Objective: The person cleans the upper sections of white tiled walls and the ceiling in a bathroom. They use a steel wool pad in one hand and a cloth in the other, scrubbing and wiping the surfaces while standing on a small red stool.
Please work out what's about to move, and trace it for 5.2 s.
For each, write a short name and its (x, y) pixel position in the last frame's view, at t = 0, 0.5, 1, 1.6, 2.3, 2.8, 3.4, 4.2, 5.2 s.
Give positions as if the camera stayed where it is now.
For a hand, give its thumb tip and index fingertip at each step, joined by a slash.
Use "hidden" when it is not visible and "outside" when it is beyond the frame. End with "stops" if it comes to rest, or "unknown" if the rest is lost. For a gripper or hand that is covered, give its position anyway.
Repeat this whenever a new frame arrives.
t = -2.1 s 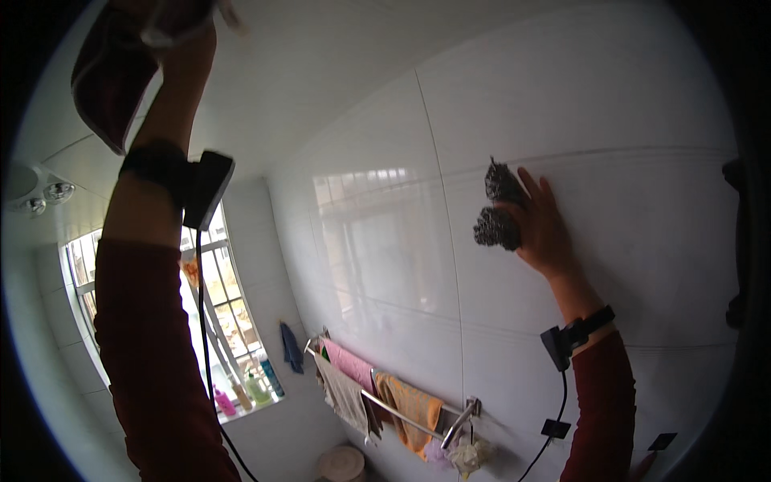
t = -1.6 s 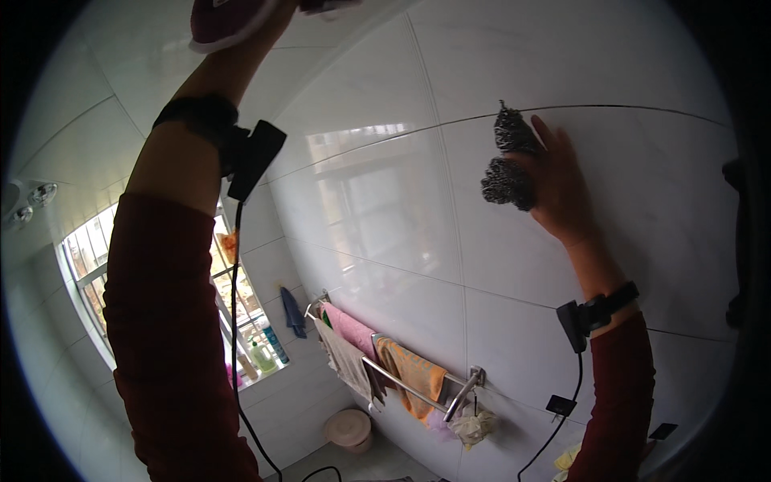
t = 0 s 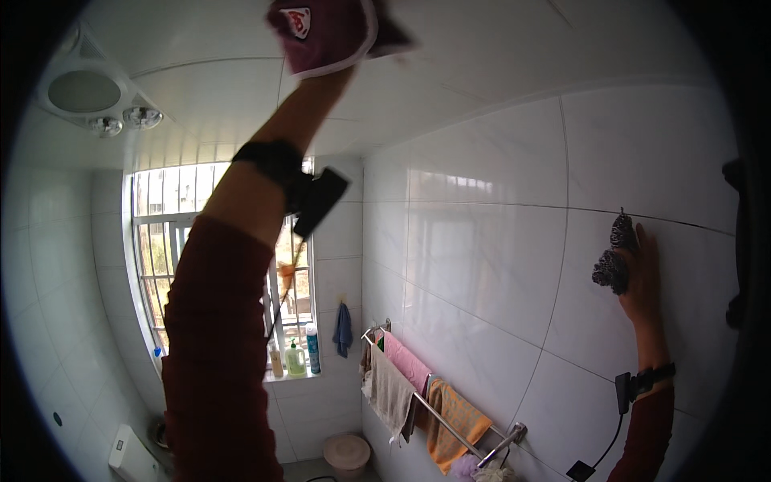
maroon cloth with pale trim: (331, 33) (262, 57) (370, 87) (373, 71) (472, 108) (468, 77) (527, 166) (518, 122) (545, 116)
left hand: (338, 15)/outside (342, 42)/(330, 9) (363, 70)/(353, 51) (412, 76)/(403, 64) (518, 89)/(513, 57) (515, 81)/(497, 42) (546, 167)/(520, 129) (535, 117)/(529, 103) (564, 108)/(539, 84)
right hand: (621, 269)/(622, 250) (624, 265)/(623, 247) (618, 268)/(619, 247) (613, 270)/(615, 251) (611, 271)/(613, 251) (609, 272)/(611, 254) (616, 267)/(628, 244) (602, 281)/(609, 257) (606, 271)/(614, 248)

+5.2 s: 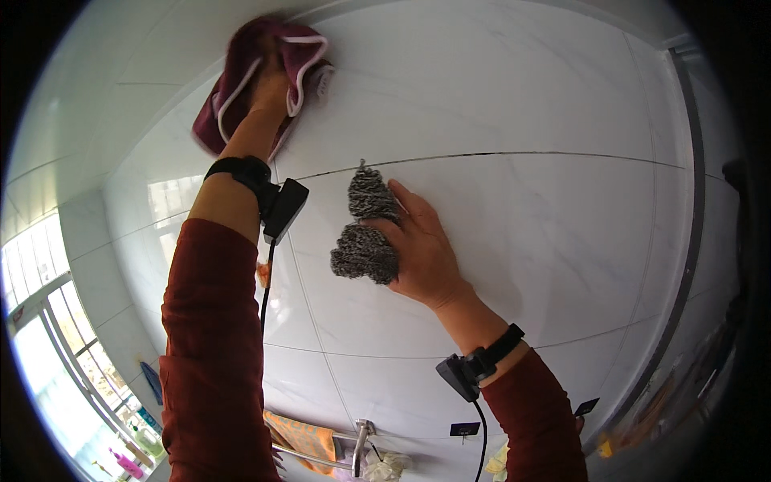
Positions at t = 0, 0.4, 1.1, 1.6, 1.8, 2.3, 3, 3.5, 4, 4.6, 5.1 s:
maroon cloth with pale trim: (263, 78) (350, 59) (188, 94) (433, 42) (270, 144) (277, 442) outside (349, 445) (559, 122) (446, 34) (262, 70)
steel wool pad: (367, 230) (364, 247) (369, 228) (380, 228) (382, 228) (384, 229) (227, 433) (278, 386) (314, 307) (329, 302) (324, 300)
left hand: (288, 62)/(258, 41) (394, 45)/(378, 21) (216, 50)/(226, 56) (451, 62)/outside (322, 102)/(303, 59) (282, 387)/(284, 384) (233, 442)/(237, 429) (279, 416)/(261, 377) (311, 289)/(288, 257) (324, 272)/(299, 241) (321, 272)/(294, 242)
right hand: (364, 249)/(366, 219) (365, 253)/(364, 224) (371, 247)/(371, 220) (382, 248)/(379, 218) (384, 248)/(377, 217) (384, 246)/(374, 217) outside/(282, 424) (352, 439)/(367, 385) (571, 136)/(566, 97) (351, 51)/(398, 18) (245, 117)/(217, 107)

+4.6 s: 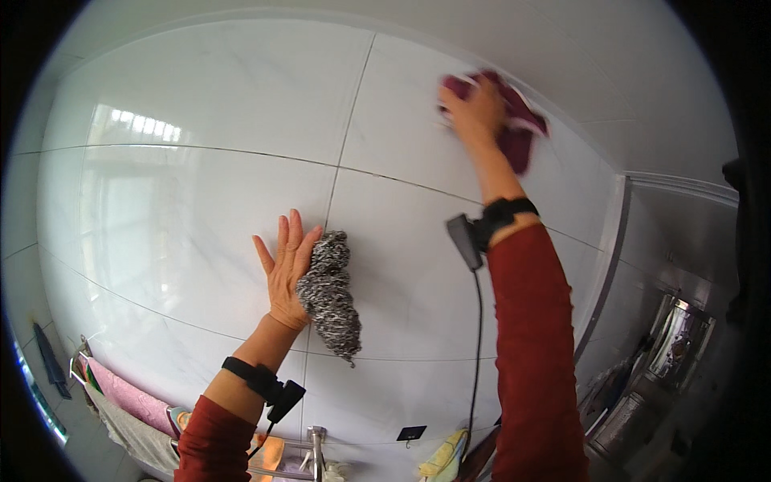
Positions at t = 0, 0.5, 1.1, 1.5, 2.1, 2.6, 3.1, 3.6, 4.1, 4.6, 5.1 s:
maroon cloth with pale trim: (504, 114) (350, 46) (484, 88) (313, 6) (368, 27) outside outside (572, 120) (424, 48) (460, 51) (471, 73)
steel wool pad: (330, 295) (327, 292) (338, 291) (344, 288) (348, 285) (342, 283) (335, 281) (334, 282) (331, 281) (329, 281) (335, 282)
left hand: (330, 263)/(313, 226) (326, 263)/(309, 225) (338, 270)/(315, 224) (340, 269)/(316, 224) (345, 267)/(319, 223) (341, 263)/(313, 220) (332, 262)/(306, 220) (330, 264)/(304, 219) unknown
right hand: (433, 84)/(470, 79) (303, 77)/(281, 50) (442, 80)/(461, 59) (293, 37)/(290, 27) (329, 40)/(323, 16) (319, 7)/outside (340, 29)/(328, 11) (535, 113)/(541, 75) (416, 69)/(416, 44) (412, 62)/(409, 36) (413, 72)/(421, 38)

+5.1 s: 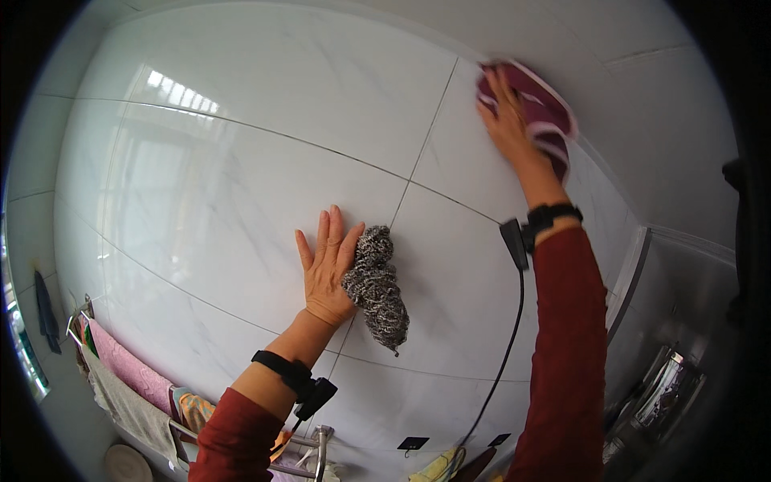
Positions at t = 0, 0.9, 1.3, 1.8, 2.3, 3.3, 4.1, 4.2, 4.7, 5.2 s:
maroon cloth with pale trim: (530, 111) (531, 115) (537, 130) (534, 136) (589, 213) (566, 149) (616, 159) (588, 152) (612, 188) (619, 188)
steel wool pad: (377, 288) (376, 288) (376, 287) (359, 284) (344, 280) (472, 300) (480, 302) (477, 300) (475, 298) (472, 297)
right hand: (477, 98)/(490, 68) (495, 105)/(503, 85) (483, 100)/(506, 84) (508, 125)/(516, 103) (573, 185)/(597, 191) (582, 117)/(581, 119) (634, 134)/(625, 137) (610, 127)/(610, 133) (629, 156)/(630, 159) (637, 156)/(637, 157)

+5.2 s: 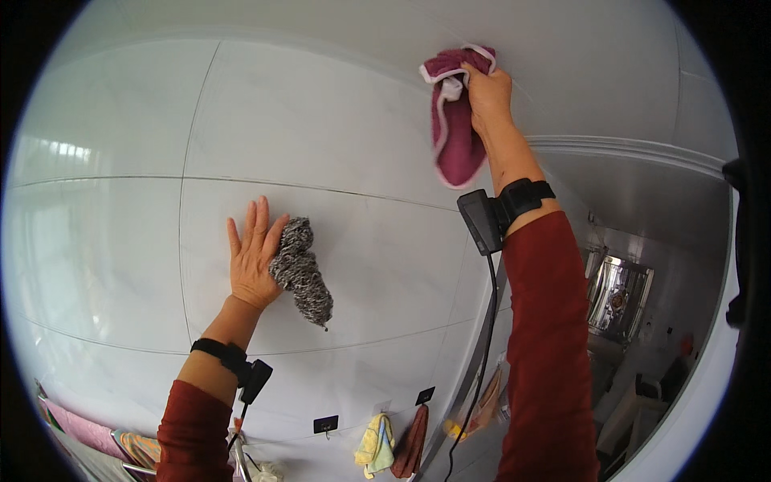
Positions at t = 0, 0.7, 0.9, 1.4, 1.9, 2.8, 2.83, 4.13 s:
maroon cloth with pale trim: (455, 111) (468, 105) (488, 106) (370, 72) (446, 91) (515, 92) (518, 97) (564, 85)
right hand: (470, 70)/(472, 72) (468, 53)/(474, 57) (512, 68)/(512, 72) (428, 40)/(431, 45) (492, 74)/(493, 83) (519, 70)/(518, 66) (523, 73)/(517, 67) (566, 70)/(559, 70)

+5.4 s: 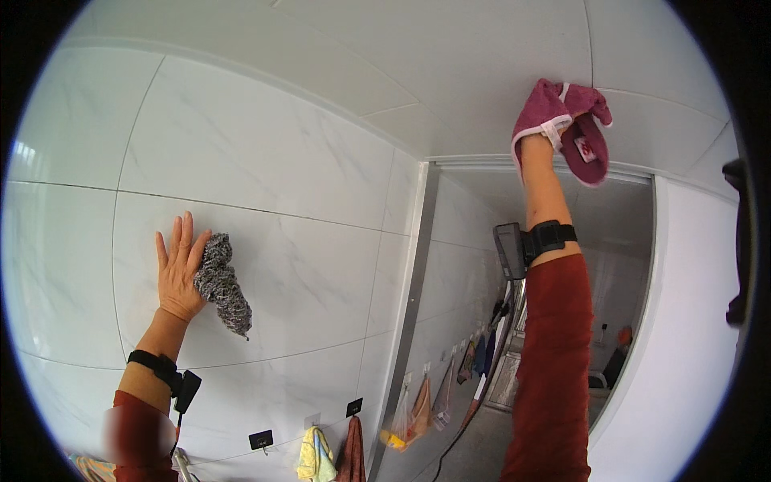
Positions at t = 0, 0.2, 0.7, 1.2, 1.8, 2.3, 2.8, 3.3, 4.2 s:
maroon cloth with pale trim: (563, 124) (539, 67) (558, 108) (529, 100) (463, 48) (430, 52) (517, 25) (540, 14) outside
left hand: (214, 265)/(203, 230) (216, 265)/(205, 231) (219, 265)/(208, 230) (222, 265)/(210, 230) (223, 266)/(212, 230) (225, 265)/(213, 230) (227, 267)/(214, 231) stops
right hand: (529, 82)/(548, 76) (496, 62)/(524, 42) (520, 69)/(555, 53) (501, 71)/(537, 50) (390, 58)/(397, 26) (403, 69)/(388, 36) (457, 20)/outside (459, 17)/outside outside

